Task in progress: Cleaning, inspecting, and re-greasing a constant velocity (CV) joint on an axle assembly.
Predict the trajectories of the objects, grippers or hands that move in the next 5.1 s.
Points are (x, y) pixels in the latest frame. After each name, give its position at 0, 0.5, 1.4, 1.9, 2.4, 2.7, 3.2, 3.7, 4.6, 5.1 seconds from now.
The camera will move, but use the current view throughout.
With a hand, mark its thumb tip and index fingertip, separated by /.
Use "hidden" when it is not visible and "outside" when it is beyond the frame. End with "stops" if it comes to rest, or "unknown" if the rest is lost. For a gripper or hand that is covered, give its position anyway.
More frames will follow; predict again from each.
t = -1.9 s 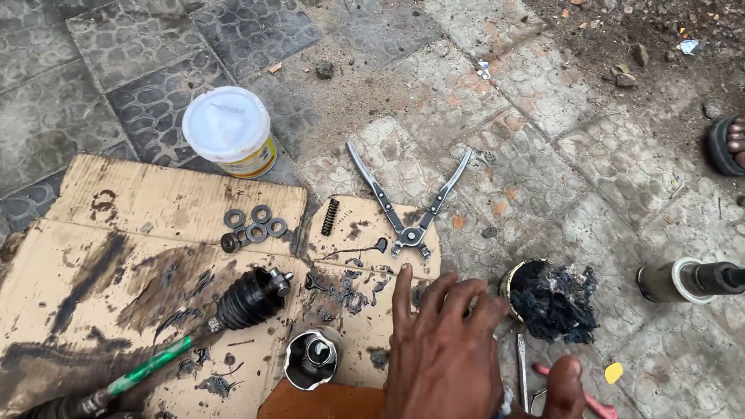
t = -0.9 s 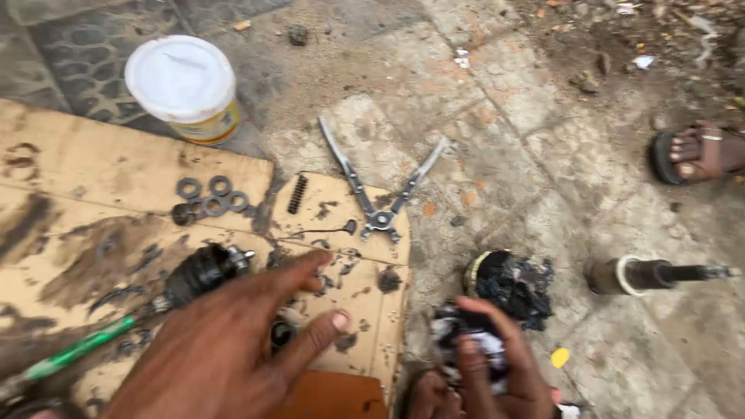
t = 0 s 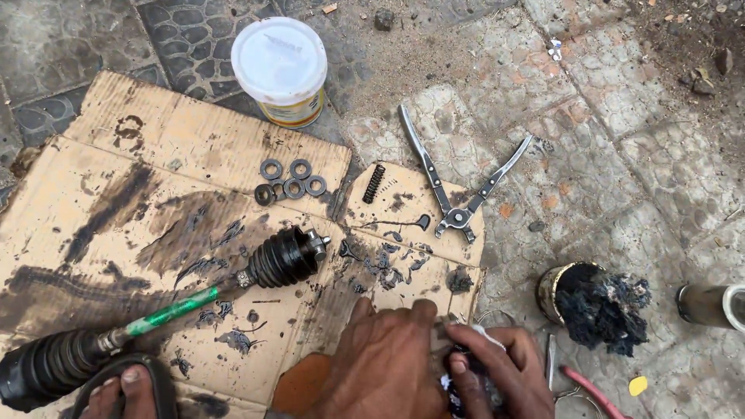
metal CV joint housing cup: (440, 349) (502, 418) (448, 397) (432, 360) (444, 376) (438, 379) (352, 316) (488, 358) outside outside
greasy black and white cotton rag: (468, 378) (533, 332) (481, 390) (581, 387) (527, 365) (474, 370) (561, 349) (563, 325) outside outside
dark blue wad of cotton waste: hidden hidden hidden hidden hidden hidden (544, 257) (531, 264) (496, 283) (496, 283)
left hand: (438, 373)/(414, 328) (488, 390)/(487, 307) (458, 387)/(455, 294) (443, 397)/(410, 272) (441, 379)/(427, 266) (425, 381)/(450, 279) (363, 367)/(381, 250) outside/(568, 226) outside outside/(335, 399)
right hand: (471, 352)/(477, 321) (524, 317)/(544, 303) (483, 395)/(472, 355) (518, 385)/(497, 356) (558, 354)/(564, 321) (467, 392)/(488, 320) (599, 386)/(581, 343) (547, 378)/(533, 326) outside outside

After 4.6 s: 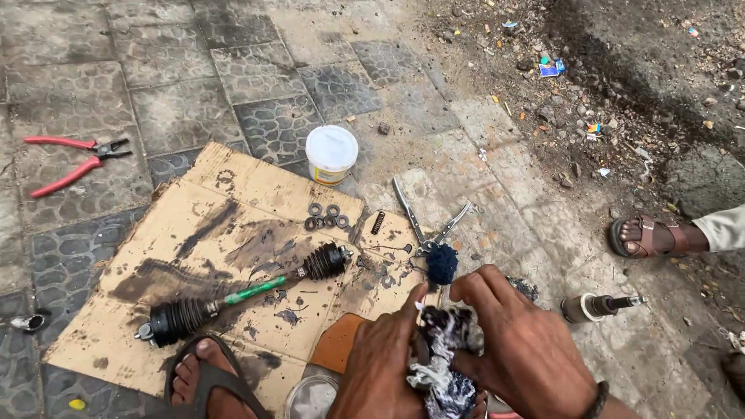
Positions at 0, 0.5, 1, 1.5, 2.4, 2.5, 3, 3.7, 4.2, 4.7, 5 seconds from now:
metal CV joint housing cup: (419, 343) (414, 341) (415, 349) (430, 333) (385, 313) (377, 306) (427, 338) (389, 315) (416, 326) (420, 329) (422, 333)
greasy black and white cotton rag: (442, 361) (535, 260) (430, 346) (454, 333) (429, 320) (508, 262) (498, 312) (511, 330) (461, 328) (461, 338) (472, 338)
left hand: (429, 385)/(417, 283) (427, 377)/(382, 272) (458, 361)/(426, 285) (462, 365)/(424, 256) (402, 332)/(379, 267) (404, 327)/(370, 267) (445, 353)/(420, 275) (410, 335)/(394, 265) (437, 340)/(423, 280) (428, 348)/(424, 281) (450, 359)/(426, 283)
right hand: (456, 351)/(452, 299) (553, 267)/(553, 234) (485, 418)/(443, 360) (470, 414)/(438, 379) (489, 313)/(490, 355) (538, 261)/(531, 289) (481, 333)/(476, 288) (511, 365)/(498, 341) (454, 348)/(443, 309) (455, 354)/(441, 323) (448, 351)/(452, 322)

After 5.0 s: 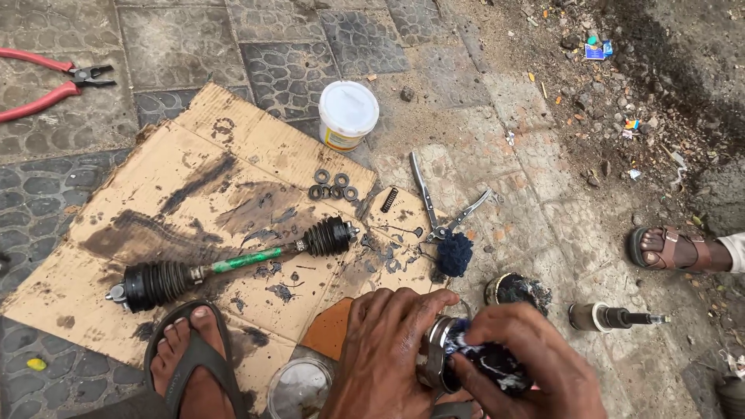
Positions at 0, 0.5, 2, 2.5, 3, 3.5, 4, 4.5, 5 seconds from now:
metal CV joint housing cup: (436, 353) (445, 368) hidden hidden (420, 348) (433, 356) (441, 363) (437, 366) (425, 337)
greasy black and white cotton rag: (489, 361) (462, 400) hidden hidden (423, 346) (596, 339) (591, 317) (453, 377) (433, 369)
left hand: (465, 388)/(449, 294) (424, 388)/(452, 327) unknown
right hand: (458, 371)/(467, 337) (462, 410)/(450, 380) unknown

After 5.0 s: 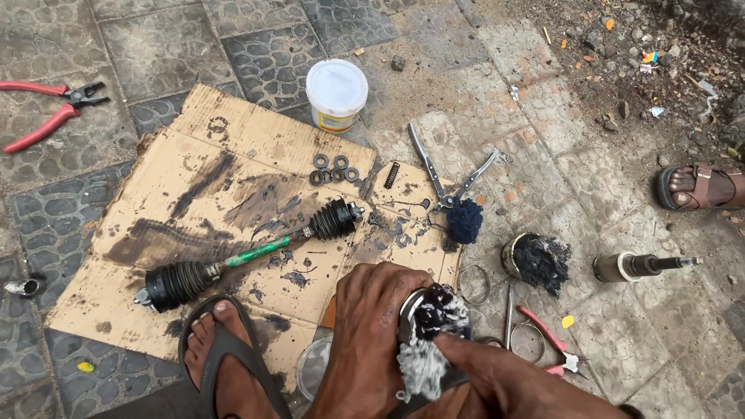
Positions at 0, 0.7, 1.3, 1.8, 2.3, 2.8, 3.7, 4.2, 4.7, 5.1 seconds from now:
metal CV joint housing cup: (414, 314) (417, 328) (436, 288) (571, 185) (429, 296) (429, 309) (393, 336) (429, 341) (396, 298) (402, 326)
greasy black and white cotton rag: (428, 343) (431, 357) (456, 313) (699, 183) (532, 225) (440, 271) (430, 301) (447, 323) (525, 302) (439, 336)
left hand: (426, 359)/(430, 284) (436, 353)/(434, 296) (465, 329)/(456, 251) (518, 239)/(630, 65) (444, 339)/(441, 108) (439, 336)/(400, 182) (414, 362)/(390, 213) (421, 373)/(421, 232) (395, 335)/(384, 199) (406, 369)/(407, 226)
right hand: (452, 414)/(418, 367) outside/(400, 371) (421, 375)/(413, 319) outside (617, 312)/(548, 268) (445, 293)/(428, 229) (460, 341)/(451, 300) (455, 358)/(458, 344) (542, 335)/(532, 297) (476, 367)/(437, 325)

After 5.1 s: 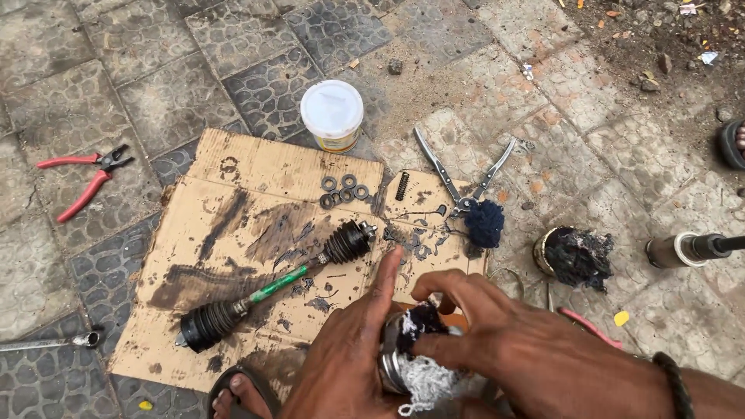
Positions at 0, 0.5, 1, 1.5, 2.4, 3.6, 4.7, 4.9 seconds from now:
metal CV joint housing cup: (392, 353) (418, 373) (403, 352) (386, 343) (394, 314) (325, 292) (361, 301) (363, 305)
greasy black and white cotton rag: (425, 363) (446, 391) (500, 327) (459, 338) (436, 357) (481, 224) (477, 200) (384, 283)
left hand: (404, 394)/(385, 250) (422, 403)/(411, 268) (394, 392)/(391, 249) (404, 363)/(382, 238) (420, 349)/(385, 224) (342, 314)/(300, 213) (371, 338)/(313, 228) (394, 328)/(316, 230)
right hand: (467, 392)/(422, 352) outside/(461, 386) (548, 348)/(546, 333) (471, 339)/(460, 292) (478, 379)/(444, 316) (510, 274)/(481, 234) (472, 205)/(481, 196) (437, 289)/(415, 253)

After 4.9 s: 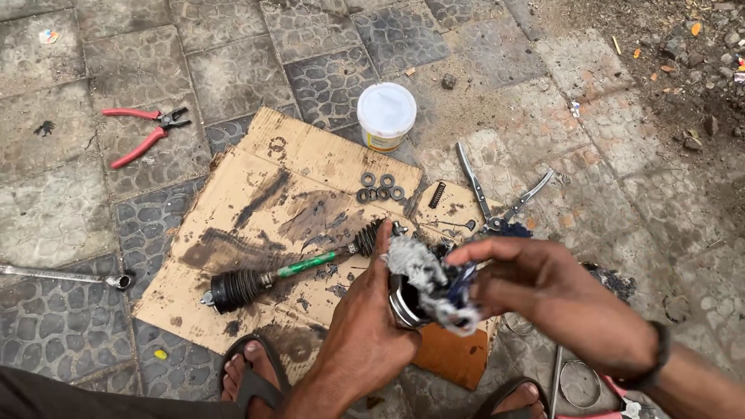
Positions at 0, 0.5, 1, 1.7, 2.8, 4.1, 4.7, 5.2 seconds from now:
metal CV joint housing cup: (406, 300) (442, 332) (394, 357) hidden hidden (430, 349) (385, 302) hidden
greasy black and white cotton rag: (433, 283) (455, 308) (424, 297) (449, 318) (469, 281) (472, 328) (464, 277) (434, 345)
left hand: (434, 328)/(371, 223) (436, 364)/(416, 234) (421, 342)/(374, 250) (465, 381)/(444, 331) unknown
right hand: (487, 297)/(466, 261) (484, 324)/(443, 280) (455, 328)/(430, 275) (453, 326)/(450, 311) (464, 316)/(469, 323) (480, 315)/(472, 296) (478, 323)/(467, 252) (437, 377)/(407, 343)

